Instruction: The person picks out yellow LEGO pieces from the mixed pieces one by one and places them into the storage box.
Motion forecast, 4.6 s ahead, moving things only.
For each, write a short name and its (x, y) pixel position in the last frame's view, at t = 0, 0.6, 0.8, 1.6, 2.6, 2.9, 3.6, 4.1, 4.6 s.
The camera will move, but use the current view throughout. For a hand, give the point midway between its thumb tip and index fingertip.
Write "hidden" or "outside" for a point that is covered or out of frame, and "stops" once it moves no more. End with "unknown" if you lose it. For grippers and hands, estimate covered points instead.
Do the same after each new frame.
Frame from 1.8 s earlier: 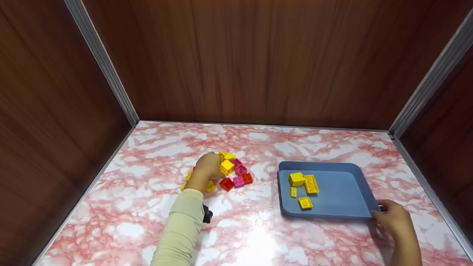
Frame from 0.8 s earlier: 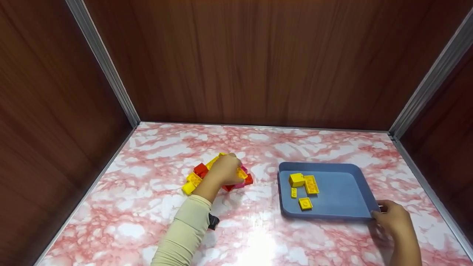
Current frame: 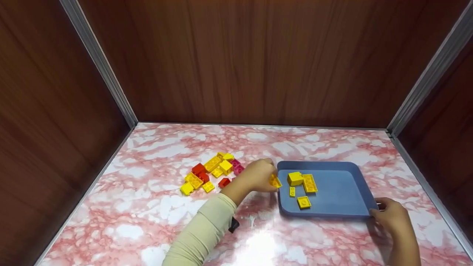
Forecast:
yellow rectangular LEGO brick: (275, 181) (294, 196) (293, 197) (286, 196) stops
left hand: (279, 182) (296, 195) (297, 196) (294, 192) (260, 181) (247, 174) (233, 162) stops

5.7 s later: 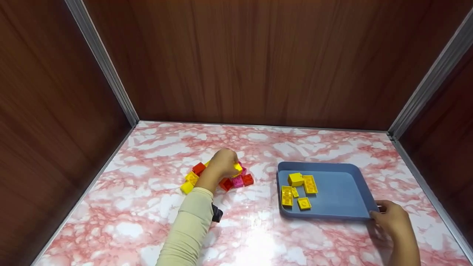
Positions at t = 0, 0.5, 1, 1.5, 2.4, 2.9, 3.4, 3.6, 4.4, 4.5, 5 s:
yellow square LEGO brick: (237, 168) (255, 173) (280, 180) (298, 198) (302, 205) stops
left hand: (242, 166) (260, 170) (286, 180) (301, 198) (301, 199) (285, 195) (260, 186) (247, 183) (203, 176) (200, 175) (201, 180)

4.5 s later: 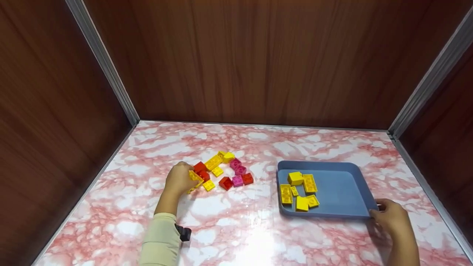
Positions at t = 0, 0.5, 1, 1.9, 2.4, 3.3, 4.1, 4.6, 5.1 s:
yellow rectangular LEGO brick: (196, 177) (196, 177) (195, 177) (212, 176) (235, 177) (275, 183) (287, 172) stops
left hand: (200, 174) (201, 179) (200, 177) (218, 173) (242, 177) (282, 181) (290, 173) (289, 176) (288, 171)

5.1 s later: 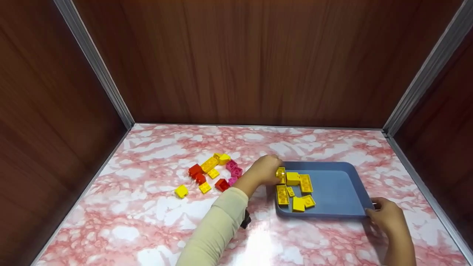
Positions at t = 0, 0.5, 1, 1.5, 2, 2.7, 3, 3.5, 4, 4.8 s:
yellow square LEGO brick: (181, 191) (181, 191) (181, 191) (181, 191) (184, 191) (183, 190) (182, 190) (183, 188) (194, 181) (235, 185)
left hand: (283, 172) (273, 180) (247, 185) (220, 185) (194, 184) (186, 188) (186, 189) (186, 187) (199, 179) (238, 182)

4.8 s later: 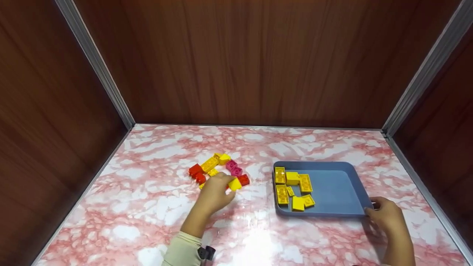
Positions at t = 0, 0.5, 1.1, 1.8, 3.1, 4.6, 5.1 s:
yellow square LEGO brick: (235, 185) (265, 195) (289, 203) stops
flat yellow square LEGO piece: (202, 185) (202, 185) (202, 185) (202, 185) hidden (210, 186) (212, 183)
left hand: (238, 182) (268, 193) (286, 201) (283, 199) (236, 183) (211, 185) (213, 183)

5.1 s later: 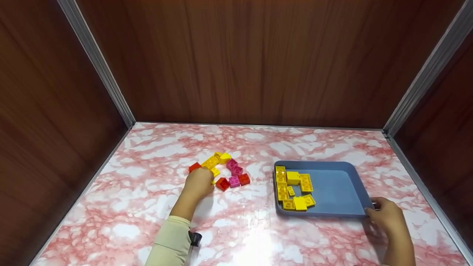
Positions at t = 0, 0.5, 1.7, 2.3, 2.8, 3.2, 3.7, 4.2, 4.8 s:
flat yellow square LEGO piece: (213, 183) (227, 183) (282, 197) (299, 191) (302, 191) (299, 191) stops
left hand: (214, 183) (228, 183) (280, 195) (298, 188) (302, 185) (300, 184) (289, 182) (273, 179) (247, 175)

